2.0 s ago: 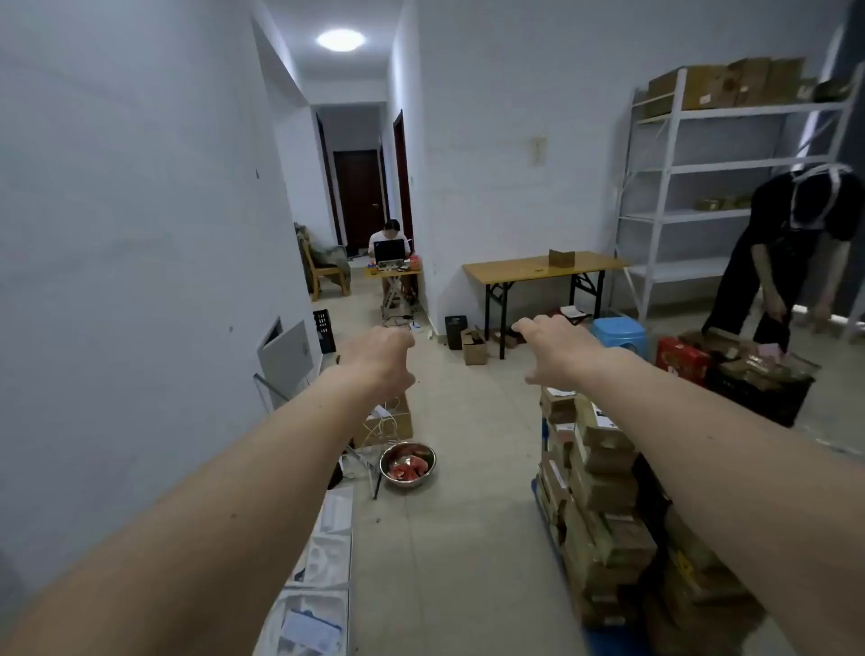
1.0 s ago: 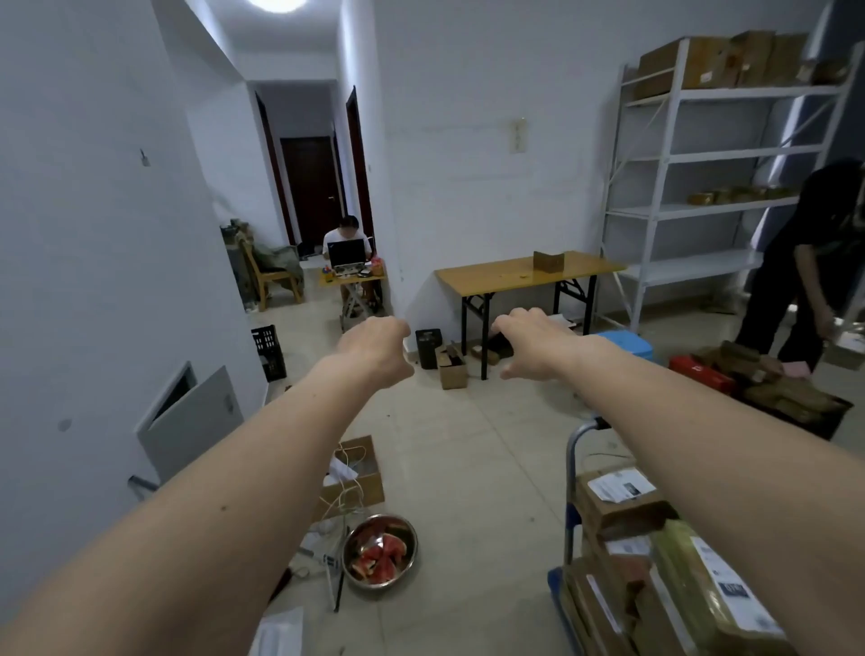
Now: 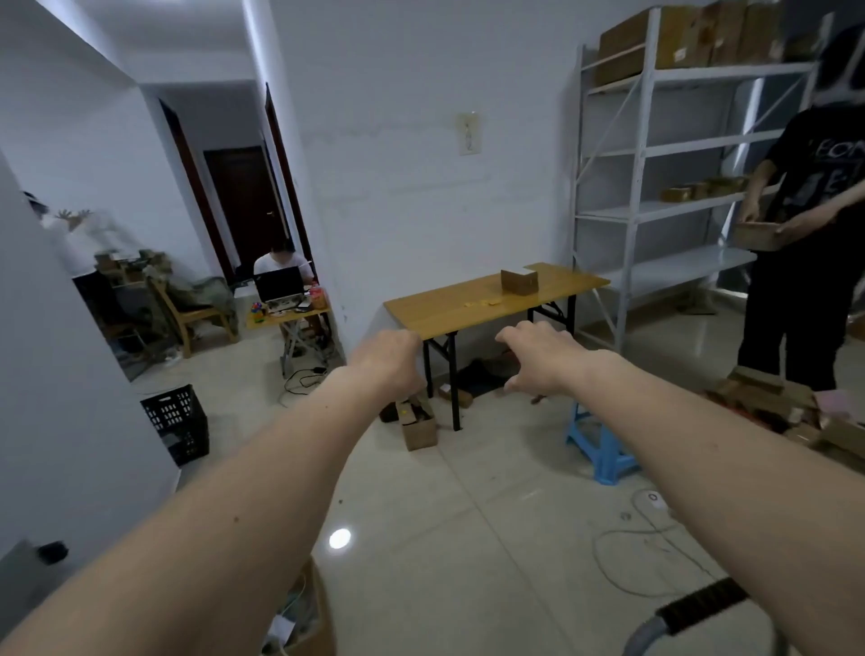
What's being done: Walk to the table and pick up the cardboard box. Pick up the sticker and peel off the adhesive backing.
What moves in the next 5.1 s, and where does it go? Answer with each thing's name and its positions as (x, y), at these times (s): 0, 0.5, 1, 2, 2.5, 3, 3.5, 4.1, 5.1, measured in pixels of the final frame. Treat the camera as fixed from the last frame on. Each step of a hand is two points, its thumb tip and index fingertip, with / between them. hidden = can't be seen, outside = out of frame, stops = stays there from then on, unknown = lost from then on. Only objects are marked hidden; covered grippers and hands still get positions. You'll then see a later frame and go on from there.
left hand: (416, 374)/(414, 348) (426, 304)/(428, 288) (443, 282)/(444, 266) (471, 246)/(468, 237) (492, 241)/(490, 238) (505, 239)/(502, 236) (507, 239)/(504, 236) (504, 255)/(500, 254) (514, 305)/(508, 304)
right hand: (504, 383)/(500, 342) (474, 311)/(475, 287) (474, 285)/(473, 263) (493, 243)/(489, 224) (509, 239)/(508, 231) (518, 234)/(514, 226) (515, 235)/(511, 227) (515, 252)/(507, 248) (521, 304)/(512, 301)

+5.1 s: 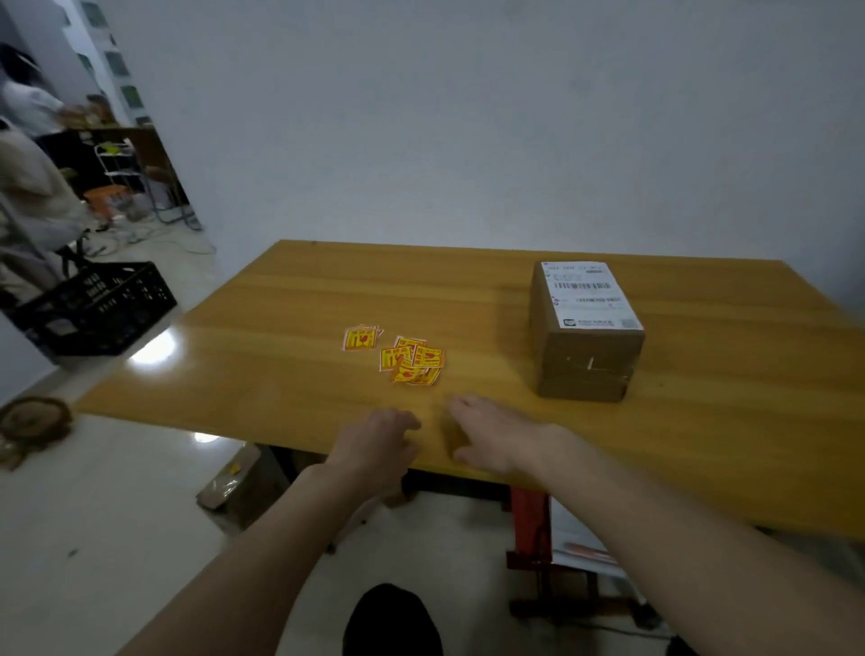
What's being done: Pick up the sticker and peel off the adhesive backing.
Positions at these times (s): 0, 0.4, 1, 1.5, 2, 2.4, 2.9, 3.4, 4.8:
yellow and red fragile sticker: (416, 376) (416, 376) (404, 372) (457, 383) (486, 371) (494, 369) (491, 363) (490, 375) (493, 379)
left hand: (418, 440)/(421, 417) (406, 416)/(406, 397) (395, 402)/(385, 350) (448, 375)/(445, 379) (487, 386)/(497, 387) (500, 384)/(515, 361) (482, 381)/(494, 344) (485, 383)/(488, 347) (483, 389)/(492, 383)
right hand: (455, 452)/(448, 412) (433, 414)/(431, 392) (430, 404)/(408, 375) (479, 402)/(465, 377) (488, 377)/(489, 355) (501, 374)/(509, 378) (489, 368)/(481, 387) (495, 377)/(483, 385) (499, 368)/(496, 386)

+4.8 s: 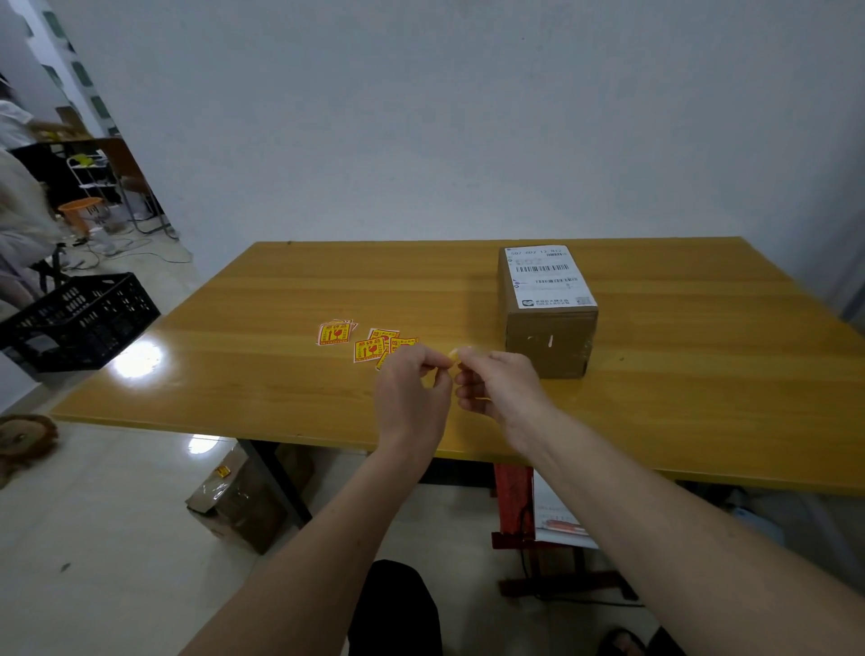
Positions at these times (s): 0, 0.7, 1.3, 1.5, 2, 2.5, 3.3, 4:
yellow and red fragile sticker: (451, 360) (456, 369) (464, 362) (466, 362) (467, 357) (467, 362) (472, 359) (475, 355)
left hand: (443, 370)/(450, 364) (454, 375)/(455, 365) (467, 362)/(470, 354) (468, 361)/(473, 352) (468, 365)/(465, 364) (467, 368)/(465, 366) (470, 371)/(468, 369) (474, 376)/(476, 378)
right hand: (457, 349)/(454, 366) (463, 368)/(458, 375) (466, 360)/(463, 369) (467, 358)/(463, 366) (465, 350)/(462, 362) (467, 354)/(466, 366) (467, 368)/(467, 368) (472, 372)/(479, 375)

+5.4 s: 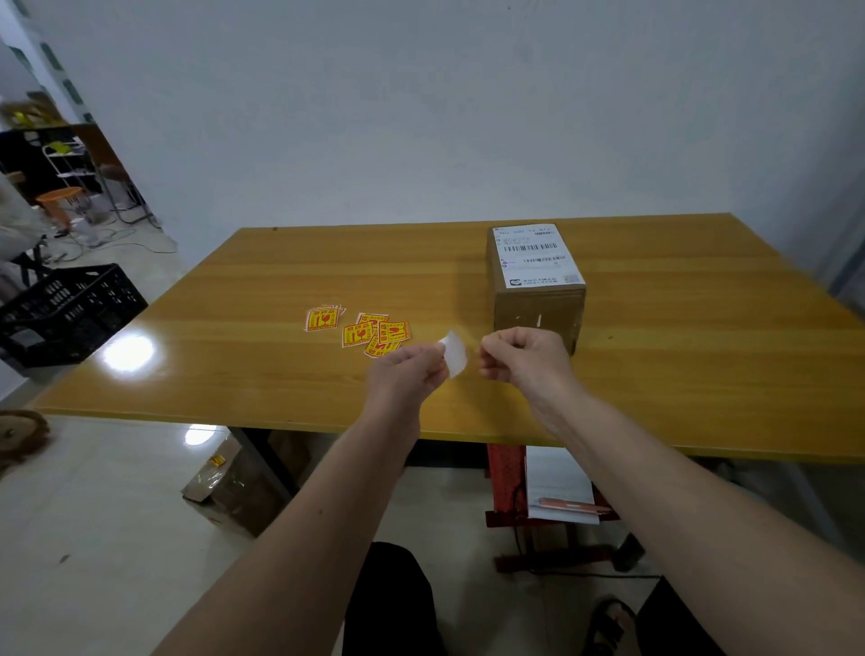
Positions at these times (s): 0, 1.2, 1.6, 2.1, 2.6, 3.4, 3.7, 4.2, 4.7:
yellow and red fragile sticker: (453, 353) (471, 339) (481, 337) (492, 338) (501, 347) (504, 352) (503, 349) (501, 342) (499, 339)
white sticker backing paper: hidden (480, 347) (486, 346) (495, 343) (504, 349) (512, 350) (513, 346) (512, 339) (510, 335)
left hand: (444, 348)/(445, 349) (473, 351)/(474, 353) (476, 349)/(475, 350) (486, 343)/(494, 344) (499, 346)/(504, 355) (496, 347)/(494, 353) (494, 344)/(492, 350) (491, 340)/(487, 345) (487, 339)/(485, 341)
right hand: (485, 344)/(477, 353) (479, 354)/(481, 354) (491, 353)/(493, 354) (489, 340)/(497, 348) (503, 346)/(507, 349) (512, 352)/(512, 357) (514, 348)/(515, 354) (517, 344)/(515, 348) (519, 343)/(515, 348)

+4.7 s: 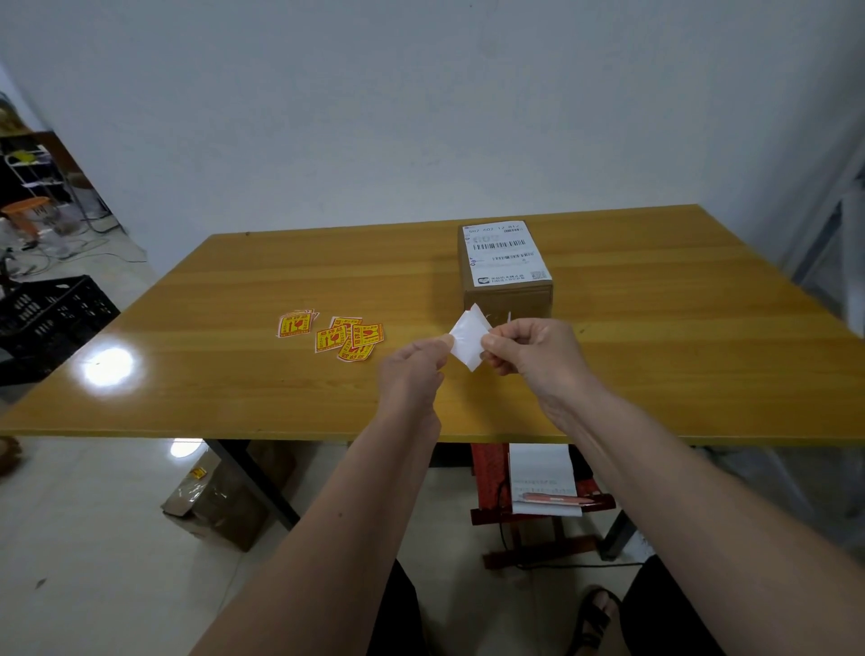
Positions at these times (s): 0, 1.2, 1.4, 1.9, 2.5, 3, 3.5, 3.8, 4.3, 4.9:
yellow and red fragile sticker: (465, 338) (464, 339) (471, 340) (474, 356) (481, 344) (480, 338) (476, 333) stops
white sticker backing paper: (476, 334) (471, 334) (477, 336) (481, 354) (495, 342) (502, 329) (498, 320) (492, 310) (502, 312) (503, 313)
left hand: (453, 339)/(451, 341) (453, 337)/(456, 347) (464, 346)/(466, 344) (479, 327)/(484, 329) (472, 323)/(483, 329) (462, 322)/(472, 329) (462, 317)/(476, 323) (462, 313)/(491, 329) (487, 342)/(489, 342) (475, 338)/(474, 343)
right hand: (485, 341)/(481, 347) (470, 320)/(480, 328) (477, 323)/(484, 328) (475, 331)/(482, 340) (497, 324)/(497, 335) (514, 320)/(511, 329) (477, 331)/(485, 332) (479, 325)/(496, 340) (495, 324)/(507, 338) (501, 323)/(511, 338)

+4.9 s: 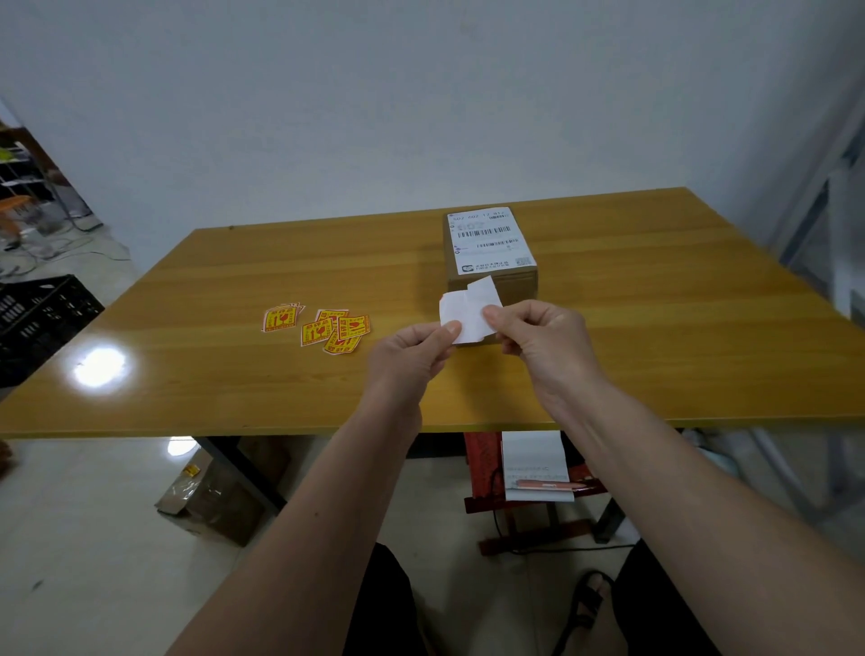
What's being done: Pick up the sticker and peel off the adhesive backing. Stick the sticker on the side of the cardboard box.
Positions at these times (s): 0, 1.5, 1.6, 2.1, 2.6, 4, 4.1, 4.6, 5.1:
yellow and red fragile sticker: (457, 317) (446, 330) (451, 327) (494, 316) (502, 327) (491, 352) (483, 339) (484, 320) (505, 308)
white sticker backing paper: (484, 300) (558, 329) (576, 335) (582, 410) stops
left hand: (458, 326)/(456, 332) (451, 339)/(441, 347) (456, 334)/(448, 345) (490, 333)/(483, 326) (484, 338)/(476, 347) (489, 335)/(489, 336) (474, 325)/(476, 327) (477, 313)/(471, 314) (484, 295)/(486, 293)
right hand: (483, 310)/(493, 326) (551, 324)/(564, 335) (569, 333)/(576, 336) (584, 346)/(590, 330) (517, 310)/(518, 317) (498, 339)/(487, 321) (515, 305)/(519, 269) (483, 319)/(491, 327) (516, 300)/(520, 303)

